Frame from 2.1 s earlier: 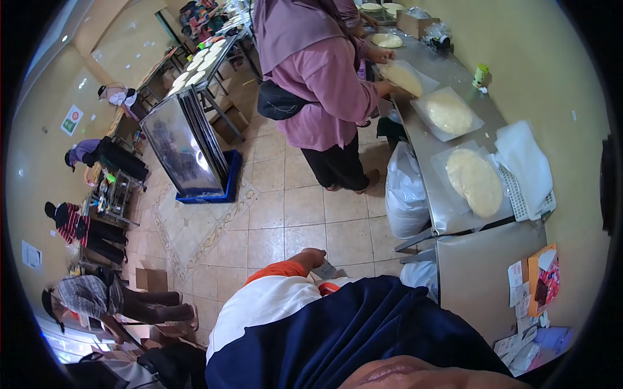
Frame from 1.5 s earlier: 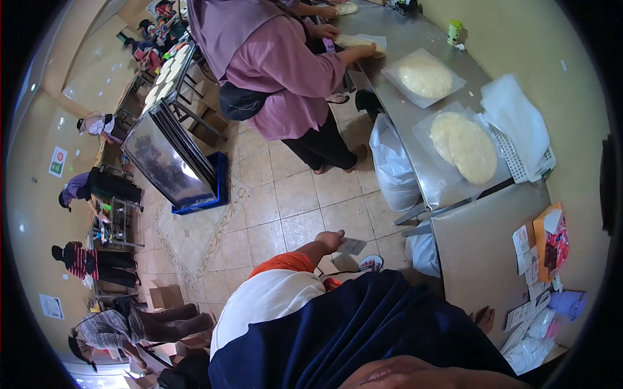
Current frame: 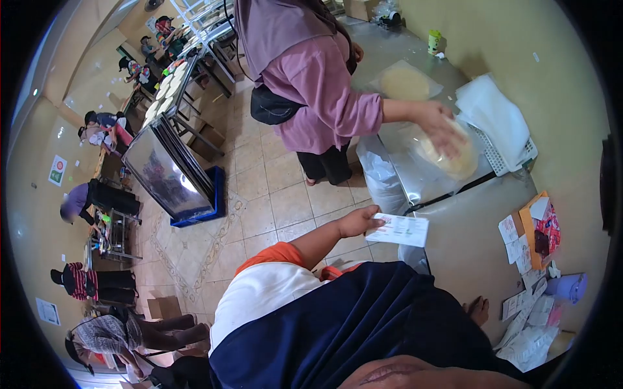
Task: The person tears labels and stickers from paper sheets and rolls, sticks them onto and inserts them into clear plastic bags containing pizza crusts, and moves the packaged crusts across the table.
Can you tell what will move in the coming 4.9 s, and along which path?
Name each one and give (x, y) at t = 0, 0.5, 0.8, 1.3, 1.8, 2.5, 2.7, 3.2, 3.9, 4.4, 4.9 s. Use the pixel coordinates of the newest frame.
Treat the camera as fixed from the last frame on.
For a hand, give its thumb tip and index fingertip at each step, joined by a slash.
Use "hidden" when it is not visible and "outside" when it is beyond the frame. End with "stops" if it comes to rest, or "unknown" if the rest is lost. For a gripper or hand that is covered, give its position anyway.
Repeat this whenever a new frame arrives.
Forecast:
stack of printed paper labels: (398, 230) (467, 278) (478, 284) (472, 281) (477, 271) (482, 259) (483, 257) (510, 269) (509, 265) (509, 265) (495, 259)
long white sticker strip: hidden hidden hidden hidden (516, 353) (525, 353) (513, 357) (533, 328) (532, 311) (525, 311) (514, 309)
left hand: (384, 223)/(381, 222) (457, 269)/(457, 261) (469, 271)/(471, 264) (465, 265)/(472, 258) (467, 260)/(471, 253) (480, 249)/(484, 239) (481, 244)/(489, 229) (504, 282)/(504, 280) (499, 297)/(507, 292) (497, 266)/(493, 265) (480, 256)/(475, 253)
right hand: (467, 304)/(484, 297) (479, 289)/(484, 281) (479, 291)/(480, 288) (473, 293)/(479, 289) (477, 288)/(485, 284) (508, 349)/(510, 353) (500, 360)/(498, 368) (519, 328)/(517, 326) (506, 299)/(501, 297) (497, 293)/(495, 291) (478, 287)/(481, 281)

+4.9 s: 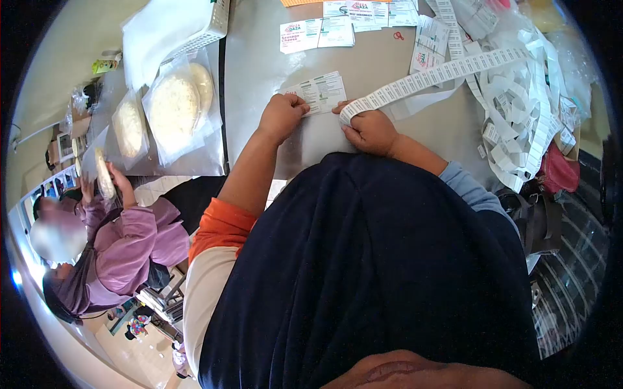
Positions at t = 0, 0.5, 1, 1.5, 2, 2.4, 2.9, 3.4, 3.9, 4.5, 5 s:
stack of printed paper labels: (313, 94) (315, 94) (308, 96) (298, 99) (297, 101) (301, 100) (307, 96) (309, 96) stops
long white sticker strip: (428, 78) (424, 75) (415, 78) (411, 79) (413, 78) (416, 76) (422, 75) (427, 76) (422, 64) (422, 67) (418, 70)
printed paper label: hidden hidden (317, 92) (202, 172) (175, 137) (267, 23) stops
pizza crust in clear bag: (174, 109) (174, 109) (174, 109) (174, 109) (174, 109) (173, 108) (199, 118) (262, 47) stops
left hand: (306, 108)/(302, 110) (303, 105)/(289, 91) (289, 90)/(288, 87) (214, 183)/(216, 180) (180, 149)/(183, 147) (165, 133)/(170, 133) (126, 105)/(128, 111) (274, 98)/(261, 88) (339, 129)/(337, 113) (303, 98)/(304, 102) (309, 107)/(305, 107)
right hand: (347, 130)/(343, 119) (348, 130)/(342, 120) (344, 129)/(340, 117) (342, 127)/(340, 119) (342, 127)/(339, 118) (344, 129)/(342, 120) (345, 128)/(342, 118) (351, 122)/(348, 112) (354, 109)/(352, 117) (345, 108)/(347, 107) (341, 112)/(342, 107)

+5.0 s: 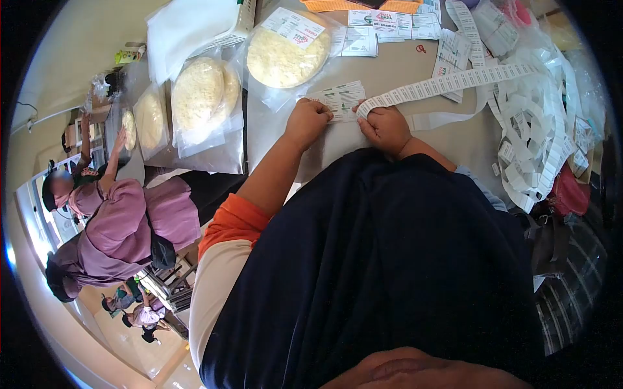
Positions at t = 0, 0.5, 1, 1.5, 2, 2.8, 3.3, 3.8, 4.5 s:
long white sticker strip: (438, 86) (441, 85) (443, 85) (437, 86) (441, 86) (444, 85) (445, 85) (448, 85) (453, 72)
printed paper label: hidden hidden (328, 101) (203, 162) (192, 106) (233, 63) (279, 27) (298, 26) (298, 26)
pizza crust in clear bag: (198, 95) (198, 95) (198, 95) (198, 95) (198, 95) (197, 92) (276, 48) (284, 46) (286, 48)
left hand: (329, 114)/(326, 114) (322, 109)/(314, 91) (300, 93)/(302, 89) (211, 171)/(212, 169) (189, 117)/(191, 113) (136, 85)/(142, 82) (238, 57)/(245, 55) (238, 54)/(235, 57) (366, 128)/(366, 116)
right hand: (361, 122)/(362, 117) (363, 126)/(364, 121) (362, 124)/(361, 117) (361, 123)/(360, 116) (361, 123)/(359, 116) (364, 125)/(360, 115) (365, 125)/(361, 115) (368, 124)/(364, 115) (382, 110)/(382, 125)

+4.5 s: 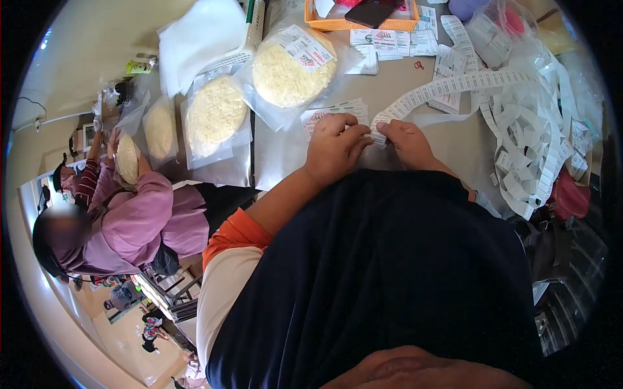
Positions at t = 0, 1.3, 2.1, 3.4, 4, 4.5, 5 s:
stack of printed paper labels: (335, 113) (336, 119) (331, 151) (322, 154) (323, 154) (322, 153) (319, 156)
long white sticker strip: (446, 86) (438, 92) (433, 106) (429, 110) (431, 109) (432, 110) (437, 110)
printed paper label: hidden hidden (332, 150) (232, 190) (213, 137) (213, 139) (217, 124)
left hand: (365, 141)/(365, 130) (332, 137)/(324, 105) (317, 144)/(315, 141) (240, 198)/(243, 196) (210, 149)/(216, 147) (217, 147)/(218, 147) (225, 150)/(225, 154)
right hand: (380, 124)/(381, 138) (358, 125)/(363, 123) (366, 153)/(364, 147) stops

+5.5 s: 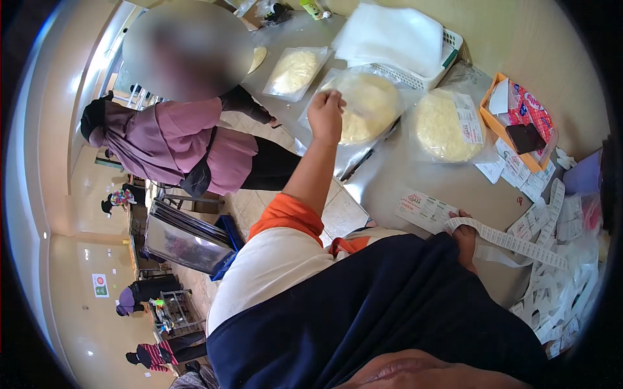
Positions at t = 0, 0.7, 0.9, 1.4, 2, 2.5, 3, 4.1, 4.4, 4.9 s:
stack of printed paper labels: (426, 211) (442, 216) (444, 216) (457, 218) (457, 218) (436, 213) (434, 214) (426, 209) stops
long white sticker strip: (506, 240) (512, 243) (512, 243) (517, 246) (514, 241) (506, 241) (507, 242) (503, 241) (497, 240) (494, 241)
printed paper label: (387, 114) (456, 125) (436, 118) (430, 121) stops
printed paper label: hidden hidden hidden hidden hidden hidden hidden (327, 161) (340, 132) (357, 109)
pizza crust in clear bag: (358, 107) (464, 131) (451, 127) (442, 127) stops
left hand: (337, 92)/(340, 95) (435, 96)/(437, 99) (419, 100)/(420, 102) (455, 194)/(461, 180) (457, 236)/(461, 231) (422, 216)/(420, 211) (420, 212)/(417, 194) (317, 169)/(321, 173) (334, 143)/(337, 143) (355, 117)/(360, 119)
right hand: (448, 230)/(450, 224) (447, 235)/(448, 226) (447, 235)/(450, 227) (469, 226)/(468, 232) (471, 227)/(463, 234) (445, 234)/(447, 236) (446, 235)/(448, 237) (442, 239)/(444, 233) stops

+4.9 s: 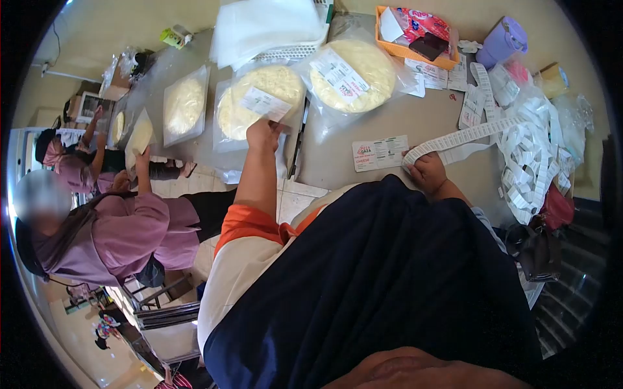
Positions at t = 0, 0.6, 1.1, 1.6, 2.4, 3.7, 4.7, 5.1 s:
long white sticker strip: (458, 138) (457, 138) (455, 141) (453, 143) (477, 171) (471, 149) (459, 147) (459, 148)
printed paper label: hidden hidden hidden hidden hidden hidden (221, 151) (224, 104)
left hand: (267, 112)/(272, 112) (273, 135)/(277, 144) (255, 131)/(252, 138) (371, 176)/(369, 166) (405, 174)/(409, 169) (378, 156)/(369, 138) (226, 161)/(229, 160) (216, 114)/(218, 114)
right hand: (410, 167)/(408, 161) (407, 164)/(406, 158) (405, 166)/(404, 159) (401, 166)/(397, 173) (425, 163)/(419, 175) (407, 168)/(412, 172) (403, 173)/(409, 174) (404, 175)/(410, 176)

